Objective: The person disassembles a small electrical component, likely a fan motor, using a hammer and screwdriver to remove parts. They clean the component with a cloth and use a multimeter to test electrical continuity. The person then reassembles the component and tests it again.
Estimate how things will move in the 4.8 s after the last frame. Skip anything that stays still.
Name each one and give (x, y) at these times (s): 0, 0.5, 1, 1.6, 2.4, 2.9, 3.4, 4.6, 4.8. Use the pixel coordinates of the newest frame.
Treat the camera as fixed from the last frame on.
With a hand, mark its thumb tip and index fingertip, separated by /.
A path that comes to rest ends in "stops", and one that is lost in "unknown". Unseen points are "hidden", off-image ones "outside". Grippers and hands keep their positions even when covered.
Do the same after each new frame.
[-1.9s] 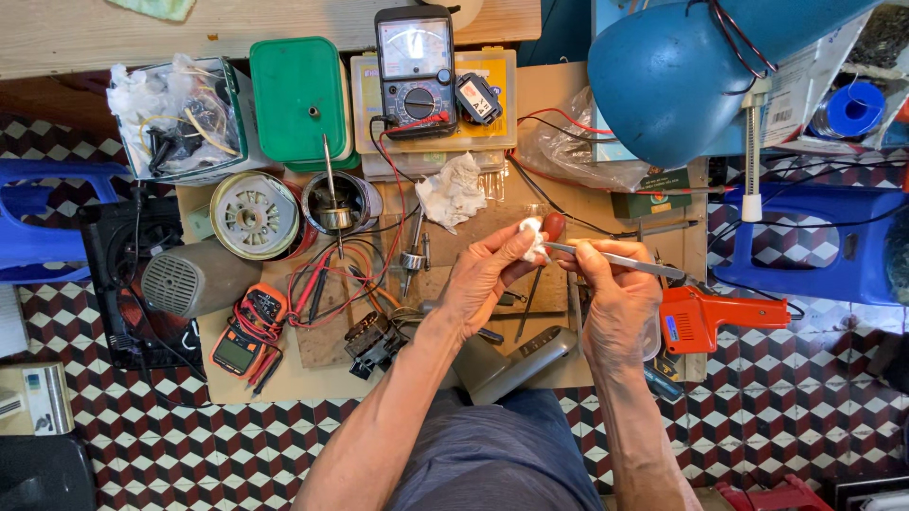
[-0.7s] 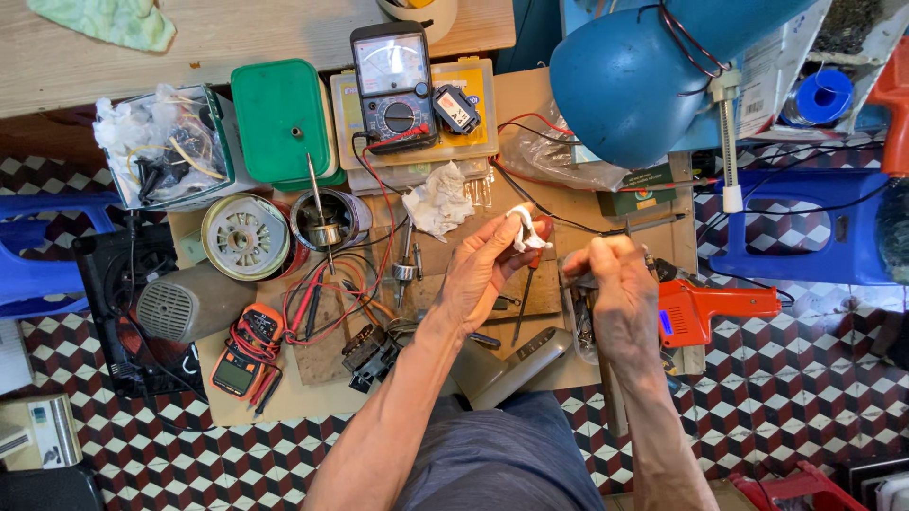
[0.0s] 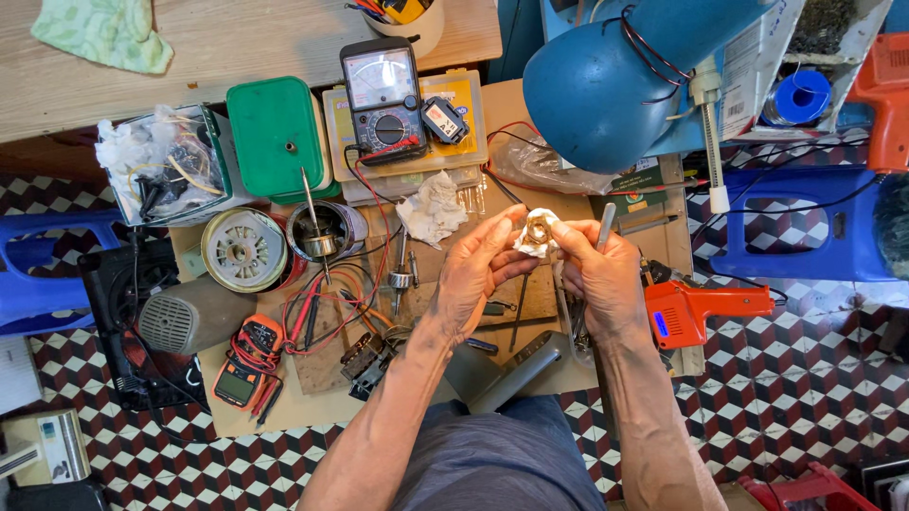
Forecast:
metal tweezers: (602, 236) (606, 248) (614, 245) (588, 243) (566, 264) (594, 315) (568, 322) (582, 301) (552, 287)
small white tissue piece: (537, 234) (533, 230) (518, 230) (526, 238) (524, 273) (538, 319) (517, 321) (509, 286) (498, 286)
left hand: (505, 226)/(523, 212) (510, 232)/(523, 225) (501, 229)/(511, 225) (505, 237)/(521, 229) (522, 266)/(532, 260) (534, 307)/(539, 306) (516, 313)/(524, 306) (493, 286)/(505, 282) (498, 294)/(500, 276)
right hand: (563, 227)/(556, 235) (558, 235)/(562, 221) (572, 237)/(567, 236) (552, 239)/(547, 247) (532, 270)/(541, 266) (561, 316)/(560, 317) (534, 320)/(531, 322) (540, 288)/(544, 282) (518, 275)/(518, 286)

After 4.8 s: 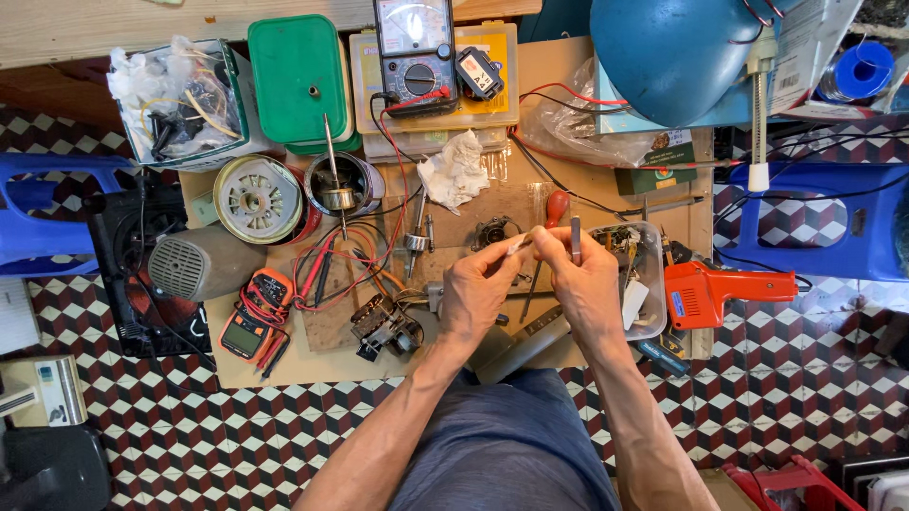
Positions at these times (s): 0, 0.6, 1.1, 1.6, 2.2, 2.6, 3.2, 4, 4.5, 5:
metal tweezers: (575, 248) (577, 252) (585, 258) (583, 265) (642, 301) (573, 230) (493, 172) (528, 252) (575, 283) (571, 281)
small white tissue piece: (518, 246) (502, 230) (463, 232) (463, 248) (458, 245) (454, 265) (426, 304) (470, 263) (478, 256) (498, 258)
small metal ring washer: hidden (527, 242) (533, 242) (533, 247) hidden hidden (467, 188) (439, 190) stops
left hand: (519, 254)/(520, 236) (483, 234)/(504, 231) (451, 235)/(455, 220) (433, 239)/(438, 235) (439, 244)/(447, 229) (424, 264)/(432, 247) (410, 304)/(413, 285) (450, 251)/(462, 242) (472, 260)/(479, 256) (486, 259)/(492, 255)
right hand: (542, 234)/(540, 247) (545, 234)/(540, 237) (551, 246)/(548, 250) (548, 248)/(546, 252) (611, 283)/(608, 286) (546, 231)/(545, 235) (474, 184)/(476, 192) (487, 250)/(491, 253) (606, 233)/(566, 268) (557, 283)/(557, 270)

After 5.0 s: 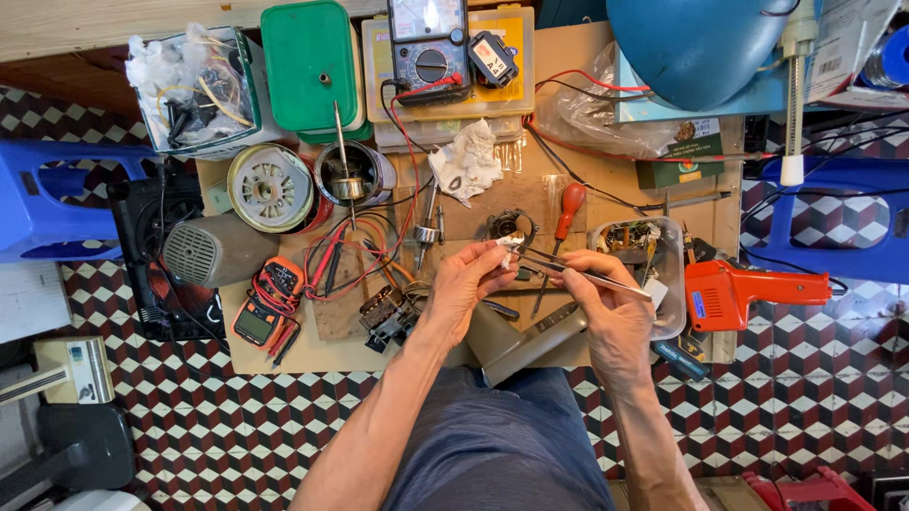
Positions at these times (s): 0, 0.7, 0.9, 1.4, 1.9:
metal tweezers: (585, 275) (607, 291) (616, 296) (663, 271) (619, 249)
small white tissue piece: (510, 250) (540, 264) (552, 268) (587, 226) (554, 204)
dark round motor end bracket: (510, 229) (510, 229) (507, 230) (505, 215) (525, 208)
left hand: (497, 250)/(504, 247) (484, 255)/(473, 233) (492, 237)/(481, 208) (486, 216)/(495, 214) (504, 212)/(515, 212)
right hand: (570, 277)/(571, 264) (591, 287)/(592, 275) (605, 293)/(607, 282) (650, 261)/(655, 250) (604, 245)/(612, 227)

